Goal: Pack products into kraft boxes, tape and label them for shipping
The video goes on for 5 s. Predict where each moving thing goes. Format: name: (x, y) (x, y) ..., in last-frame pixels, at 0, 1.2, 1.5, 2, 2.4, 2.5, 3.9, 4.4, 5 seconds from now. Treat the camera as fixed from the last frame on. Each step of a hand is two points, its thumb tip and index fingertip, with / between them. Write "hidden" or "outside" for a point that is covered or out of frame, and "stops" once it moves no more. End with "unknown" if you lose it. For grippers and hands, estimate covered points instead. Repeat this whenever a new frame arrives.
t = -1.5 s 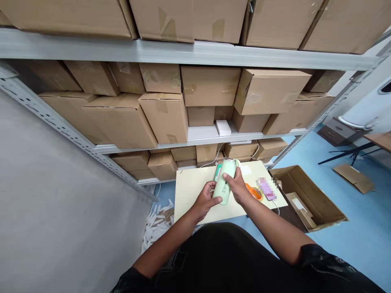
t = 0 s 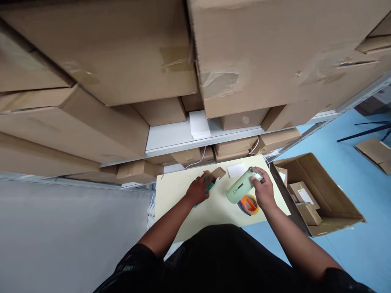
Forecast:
pale green tumbler: (241, 186) (196, 205) (193, 206) (190, 209) hidden hidden hidden hidden hidden
green and white product box: (211, 182) (190, 208) (189, 210) (189, 213) (190, 212) (190, 213) (187, 215) stops
left hand: (206, 193)/(212, 179) (190, 217)/(188, 199) (191, 217)/(190, 199) (193, 219)/(187, 201) (190, 226)/(184, 208) (188, 228)/(186, 213) (182, 225)/(185, 215) (182, 228)/(186, 220) (175, 221)/(180, 218)
right hand: (251, 177)/(254, 169) (190, 211)/(198, 196) (192, 213)/(194, 203) (194, 215)/(193, 207) (194, 215)/(198, 208) (193, 214)/(197, 207) (193, 224)/(191, 202) (190, 221)/(191, 203) (190, 225)/(182, 208)

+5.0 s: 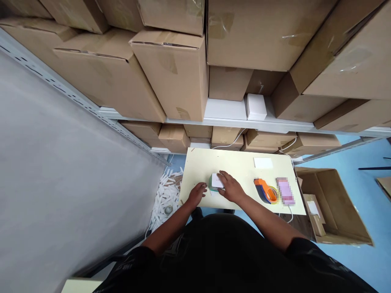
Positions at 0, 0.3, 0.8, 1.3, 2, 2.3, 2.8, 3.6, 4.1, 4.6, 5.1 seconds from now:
green and white product box: (216, 182) (217, 183) (214, 181) (197, 152) stops
left hand: (205, 185)/(207, 185) (206, 192)/(205, 180) (211, 188)/(208, 179) (195, 162)/(194, 154) (193, 200)/(192, 197) (204, 228)/(201, 224) outside outside unknown
right hand: (219, 190)/(215, 175) (221, 191)/(223, 171) (217, 189)/(216, 180) (199, 163)/(200, 155) (223, 186)/(223, 182) (231, 197)/(229, 195) (201, 264)/(200, 255) outside unknown

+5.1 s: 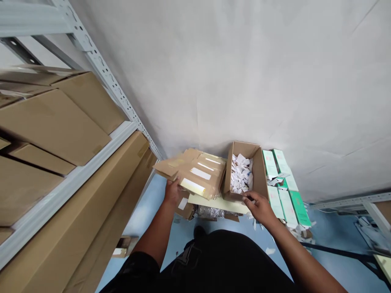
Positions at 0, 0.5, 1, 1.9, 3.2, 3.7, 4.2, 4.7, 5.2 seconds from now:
kraft shipping box with white labels: (191, 172) (224, 172) (347, 213) outside outside outside outside outside outside
left hand: (181, 176)/(177, 172) (215, 184)/(203, 162) (335, 208)/(323, 191) outside outside outside outside outside outside
right hand: (245, 198)/(243, 198) (300, 231)/(293, 228) (364, 238)/(350, 228) unknown

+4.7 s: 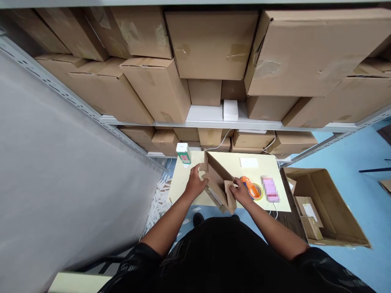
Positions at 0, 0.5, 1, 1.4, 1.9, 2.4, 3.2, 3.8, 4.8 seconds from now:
kraft shipping box with white labels: (218, 183) (218, 182) (217, 181) (216, 181) (216, 184) (217, 184) (214, 186) (209, 191) (215, 189)
orange and blue tape dispenser: (251, 188) (251, 188) (251, 188) (251, 188) (251, 188) (250, 187) (234, 175) (216, 177) (222, 179)
left hand: (208, 178)/(200, 164) (205, 169)/(207, 155) (202, 188)/(204, 178) (202, 186)/(202, 179) (205, 178)/(204, 162) (205, 177)/(204, 172) (206, 179)/(210, 179) (203, 169)/(202, 173) (201, 177)/(200, 171)
right hand: (230, 185)/(231, 180) (230, 180)/(231, 179) (232, 169)/(232, 169) (231, 172)/(232, 170) (230, 183)/(237, 173) (243, 194)/(246, 187) (231, 173)/(236, 171) (211, 175)/(216, 173) (216, 175)/(220, 174)

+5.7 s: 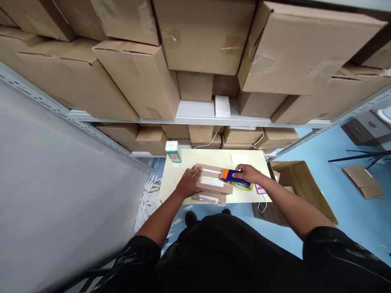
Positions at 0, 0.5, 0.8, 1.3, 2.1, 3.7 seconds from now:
kraft shipping box with white labels: (212, 184) (213, 183) (213, 182) (213, 181) (213, 181) (213, 174)
orange and blue tape dispenser: (236, 178) (250, 186) (246, 191) (244, 191) (243, 182) (249, 183)
right hand: (232, 176)/(236, 173) (248, 184)/(251, 182) (237, 181)/(244, 182) (246, 191)/(247, 190) (252, 181)/(248, 182) (238, 169)/(230, 174)

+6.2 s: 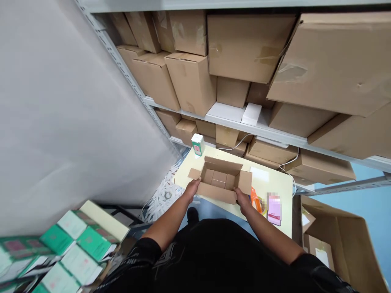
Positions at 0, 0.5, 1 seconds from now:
kraft shipping box with white labels: (220, 180) (221, 179) (183, 199)
left hand: (201, 176)/(202, 182) (190, 186)/(193, 189) (148, 217)/(157, 208)

